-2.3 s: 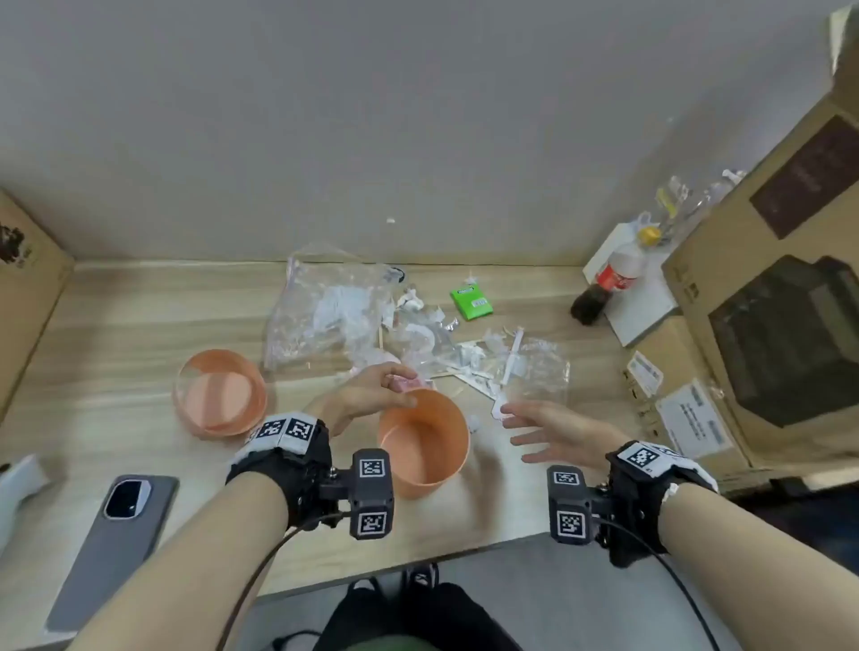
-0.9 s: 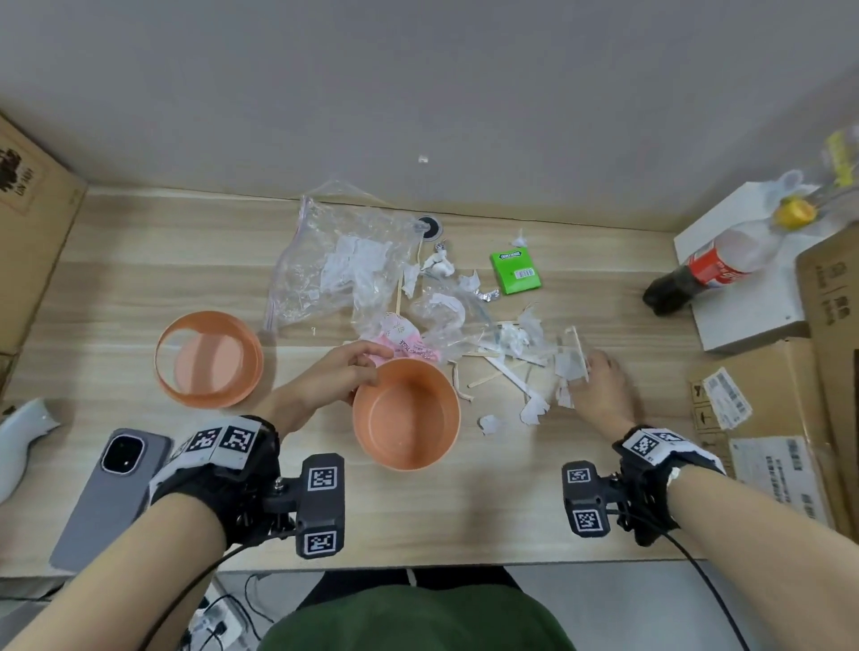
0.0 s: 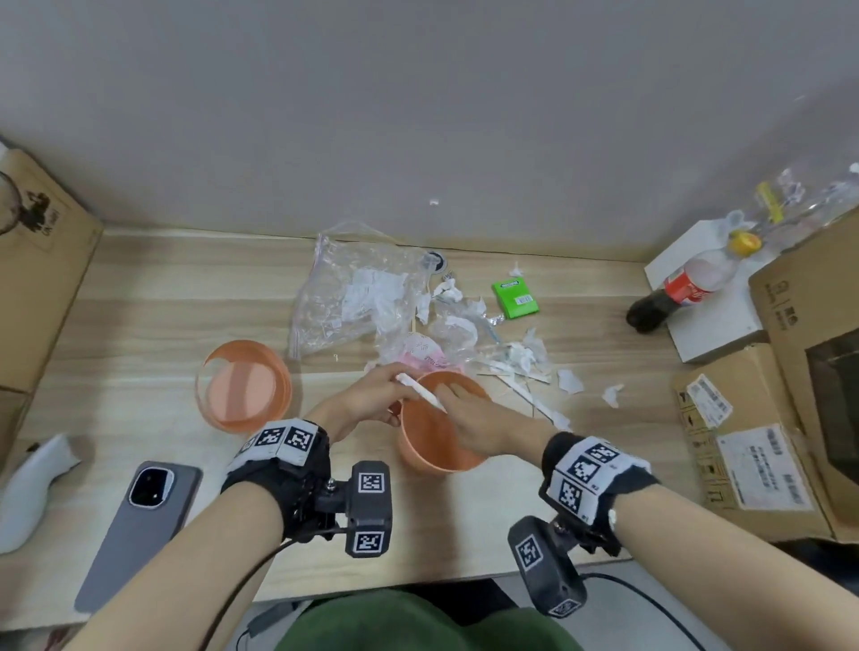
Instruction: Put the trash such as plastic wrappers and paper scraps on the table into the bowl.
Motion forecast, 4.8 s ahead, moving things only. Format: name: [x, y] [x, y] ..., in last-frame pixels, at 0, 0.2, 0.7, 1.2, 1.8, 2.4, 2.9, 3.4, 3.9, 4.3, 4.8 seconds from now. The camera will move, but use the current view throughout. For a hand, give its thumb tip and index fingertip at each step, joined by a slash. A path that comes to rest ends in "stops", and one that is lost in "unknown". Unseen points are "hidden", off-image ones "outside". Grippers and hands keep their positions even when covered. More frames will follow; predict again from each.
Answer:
long white paper wrapper: [532, 399] [532, 399] [532, 399] [512, 401] [540, 408] [397, 387] [389, 393] [400, 390] [411, 388] stops
crumpled white tissue: [523, 356] [523, 356] [523, 356] [523, 356] [523, 356] [523, 356] [523, 356] [523, 356] [521, 338] [527, 349] [375, 390]
left hand: [416, 398]/[427, 384] [417, 404]/[426, 381] [408, 391]/[415, 374] [397, 385]/[400, 373] [402, 382]/[406, 377] [389, 394]/[395, 389] [396, 388]/[396, 371] [382, 386]/[394, 364] [380, 386]/[393, 355] [368, 384]/[384, 356] [369, 387]/[379, 358]
right hand: [451, 422]/[431, 403] [439, 431]/[437, 400] [481, 349]/[469, 346] [509, 424]/[522, 400] [554, 414]/[550, 414] [418, 399]/[418, 407] [429, 411]/[418, 399] [390, 386]/[383, 393] [498, 348]/[517, 325] [523, 358]/[530, 345] [411, 375]/[391, 356]

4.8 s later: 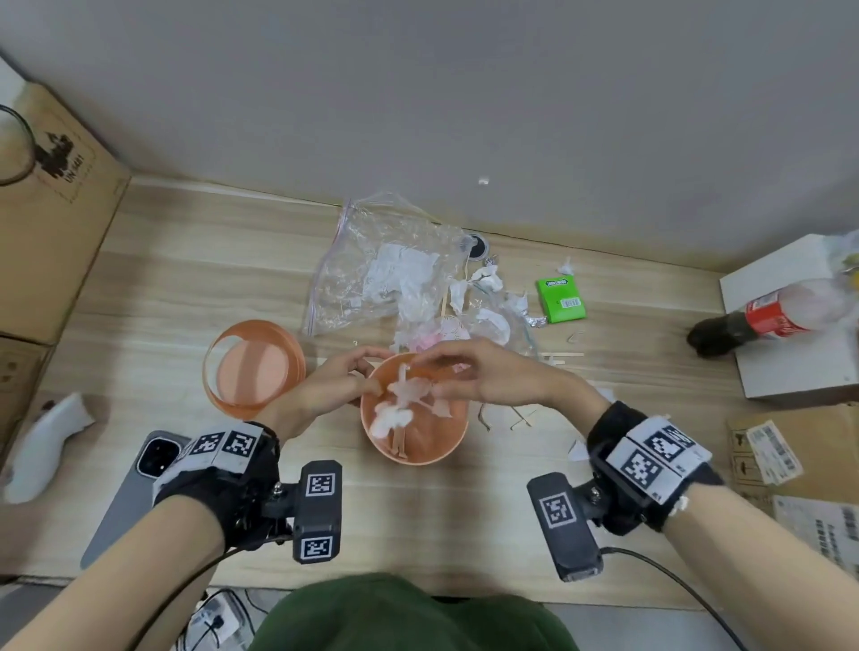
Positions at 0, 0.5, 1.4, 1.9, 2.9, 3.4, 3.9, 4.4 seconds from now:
pink and clear plastic wrapper: [463, 329] [446, 348] [410, 400] [387, 411] [390, 428] [377, 442] [358, 441] [358, 441]
left hand: [384, 392]/[399, 358] [374, 395]/[383, 361] [390, 379]/[396, 370] [388, 393]/[392, 375] [381, 394]/[392, 373] [378, 393]/[390, 371] [379, 394]/[392, 365] [378, 391]/[389, 362]
right hand: [430, 392]/[410, 367] [440, 355]/[481, 299] [425, 398]/[409, 356] [397, 434]/[397, 381] [407, 429]/[389, 420] [398, 402]/[396, 416] [391, 375]/[403, 399] [393, 374]/[379, 375]

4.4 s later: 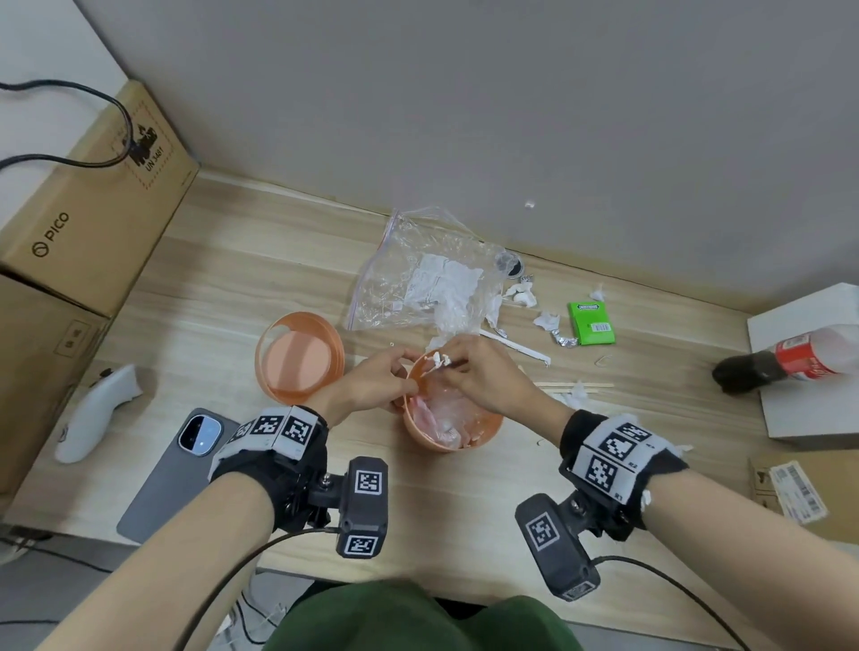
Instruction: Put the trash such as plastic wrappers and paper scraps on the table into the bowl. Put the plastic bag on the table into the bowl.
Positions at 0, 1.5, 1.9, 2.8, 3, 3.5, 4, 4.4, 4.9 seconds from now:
clear zip plastic bag: [429, 278] [429, 278] [419, 286] [438, 327] [477, 297] [409, 381] [408, 389] [402, 398] [409, 396]
left hand: [419, 389]/[430, 364] [392, 398]/[398, 372] [380, 403]/[384, 377] [382, 395]/[388, 376] [386, 397]/[393, 374] [396, 396]/[403, 379] [386, 390]/[401, 371] [391, 389]/[406, 381] [391, 397]/[399, 369]
right hand: [436, 374]/[422, 374] [500, 318]/[492, 315] [471, 310]/[434, 254] [473, 355]/[462, 337] [496, 318]/[476, 280] [427, 428]/[422, 373] [410, 434]/[413, 415] [438, 384]/[427, 366] [415, 424]/[425, 427]

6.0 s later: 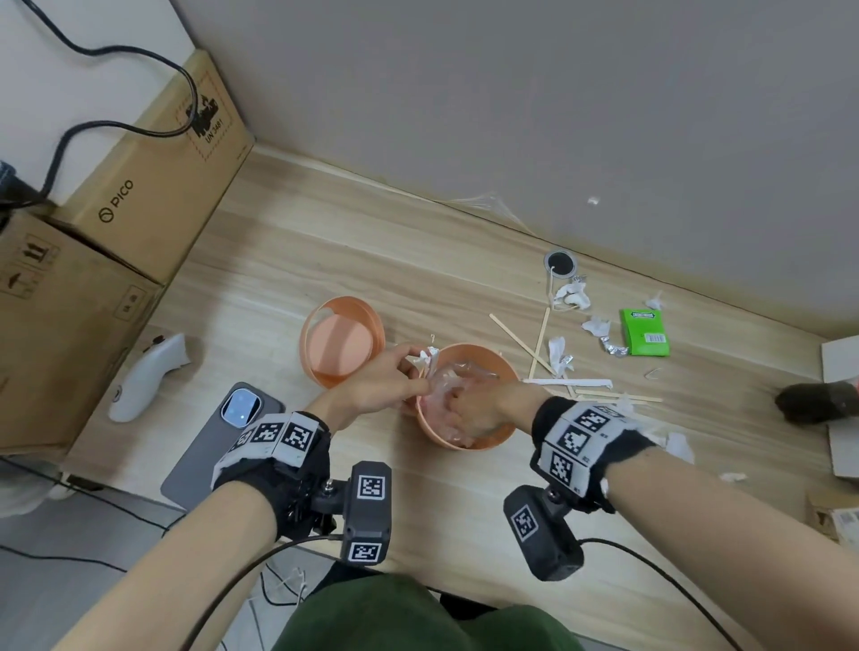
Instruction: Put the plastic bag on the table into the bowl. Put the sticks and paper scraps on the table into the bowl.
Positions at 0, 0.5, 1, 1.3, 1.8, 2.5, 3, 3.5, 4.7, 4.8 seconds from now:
clear zip plastic bag: [454, 395] [474, 408] stops
small white paper scrap: hidden [493, 358] [473, 361] [501, 360] hidden hidden hidden hidden hidden hidden
crumpled white paper scrap: [572, 295] [572, 295] [572, 295] [572, 295] [572, 295] [572, 295] [570, 307] [570, 330] [529, 393] [529, 393]
left hand: [430, 390]/[434, 363] [411, 386]/[423, 369] [372, 400]/[383, 387] [385, 399]/[396, 385] [424, 395]/[432, 381] [442, 383]/[451, 363] [443, 385]/[453, 363] [463, 384]/[471, 363] [486, 371]/[497, 355] [489, 370]/[498, 353]
right hand: [462, 429]/[451, 407] [513, 331]/[494, 335] [471, 367]/[474, 354] [497, 362]/[503, 368] [472, 405]/[454, 399] [584, 327]/[592, 279] [573, 314]/[565, 301] [569, 334]/[568, 322] [609, 329]/[648, 290] [606, 334]/[633, 299]

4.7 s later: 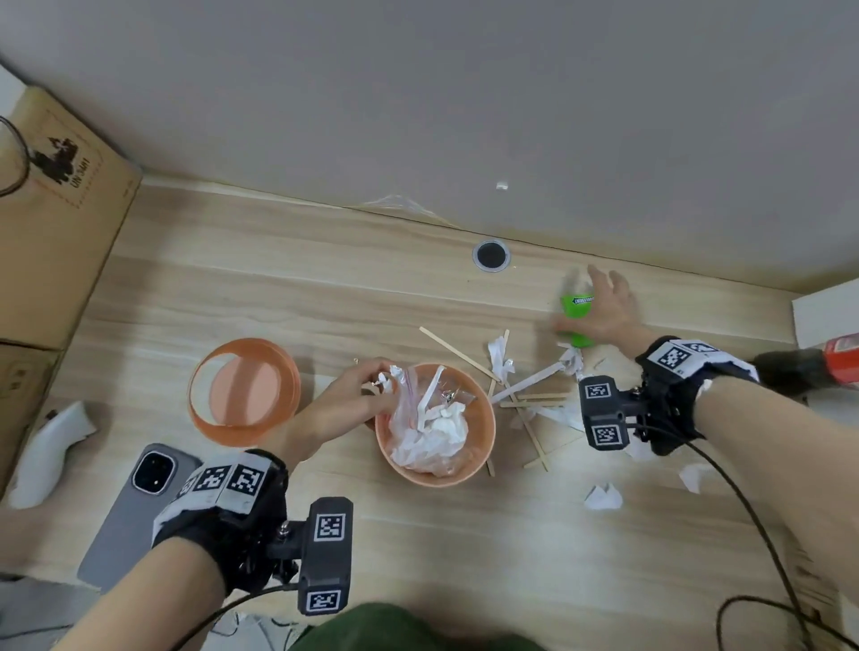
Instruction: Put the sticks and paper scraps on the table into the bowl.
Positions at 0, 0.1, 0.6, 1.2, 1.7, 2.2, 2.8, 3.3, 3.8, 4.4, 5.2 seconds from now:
small green box: [577, 315] [575, 315] [582, 358] [583, 348] [648, 377] stops
tiny white paper scrap: [578, 298] [578, 298] [578, 298] [578, 298] [578, 298] [563, 334] hidden hidden hidden hidden hidden
twisted white paper scrap: [501, 358] [501, 358] [501, 358] [501, 358] [501, 358] [501, 358] [529, 381] [400, 483] [400, 483] hidden hidden
left hand: [393, 403]/[411, 380] [395, 403]/[413, 377] [404, 402]/[425, 381] [388, 408]/[409, 393] [385, 398]/[411, 380] [392, 397]/[414, 374] [386, 400]/[408, 383] [376, 406]/[399, 389] [348, 429]/[371, 404] [373, 415]/[395, 387] [377, 410]/[394, 395]
right hand: [548, 322]/[590, 270] [548, 326]/[577, 282] [557, 311]/[544, 307] [559, 361]/[554, 336] [606, 342]/[619, 309] [569, 338]/[553, 335] [536, 370]/[523, 374] [480, 368]/[465, 372] [500, 377]/[489, 372] [481, 372]/[452, 369] [581, 379]/[585, 381]

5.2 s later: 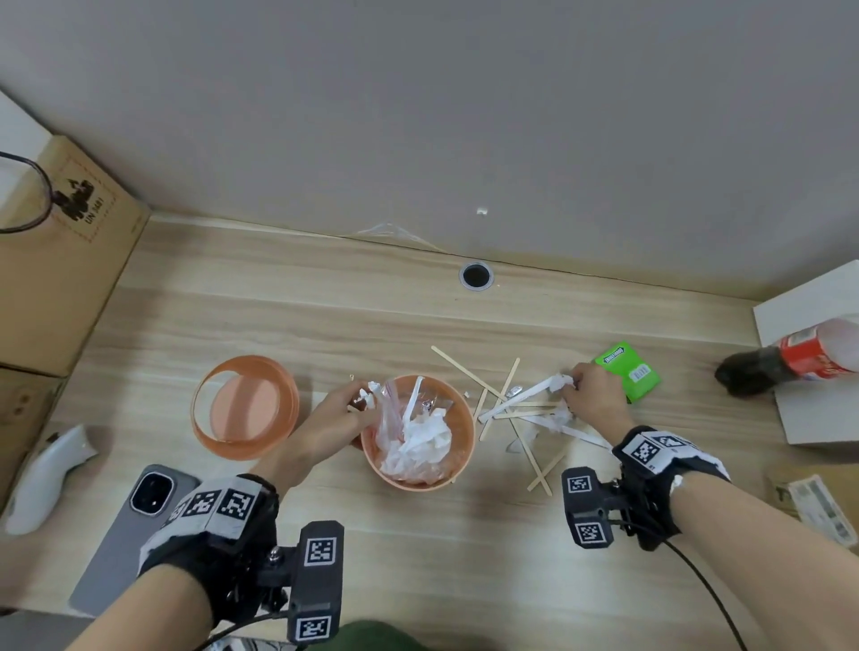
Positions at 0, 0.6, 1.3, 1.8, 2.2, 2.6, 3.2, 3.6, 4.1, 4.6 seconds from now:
crumpled foil and paper scrap: [565, 384] [419, 415] [419, 415] [419, 415] [419, 415] [419, 415] [419, 415] [419, 415] hidden hidden
bunch of wooden sticks and paper: [541, 425] [541, 425] [541, 425] [541, 425] [534, 421] [551, 425] [593, 380] [517, 320] [438, 392] [445, 419]
left hand: [373, 418]/[389, 404] [376, 422]/[394, 406] [374, 424]/[393, 407] [373, 421]/[389, 408] [365, 427]/[384, 412] [365, 426]/[382, 409] [372, 426]/[389, 408] [375, 434]/[388, 411] [375, 440]/[387, 414] [372, 445]/[390, 423]
right hand: [566, 387]/[570, 389] [458, 409]/[447, 372] [594, 488]/[591, 487] [557, 450]/[565, 415] [504, 439]/[545, 380] [565, 470]/[557, 438] [582, 370]/[570, 394] [481, 300]/[512, 348] [405, 383]/[419, 407] [439, 367]/[430, 391]

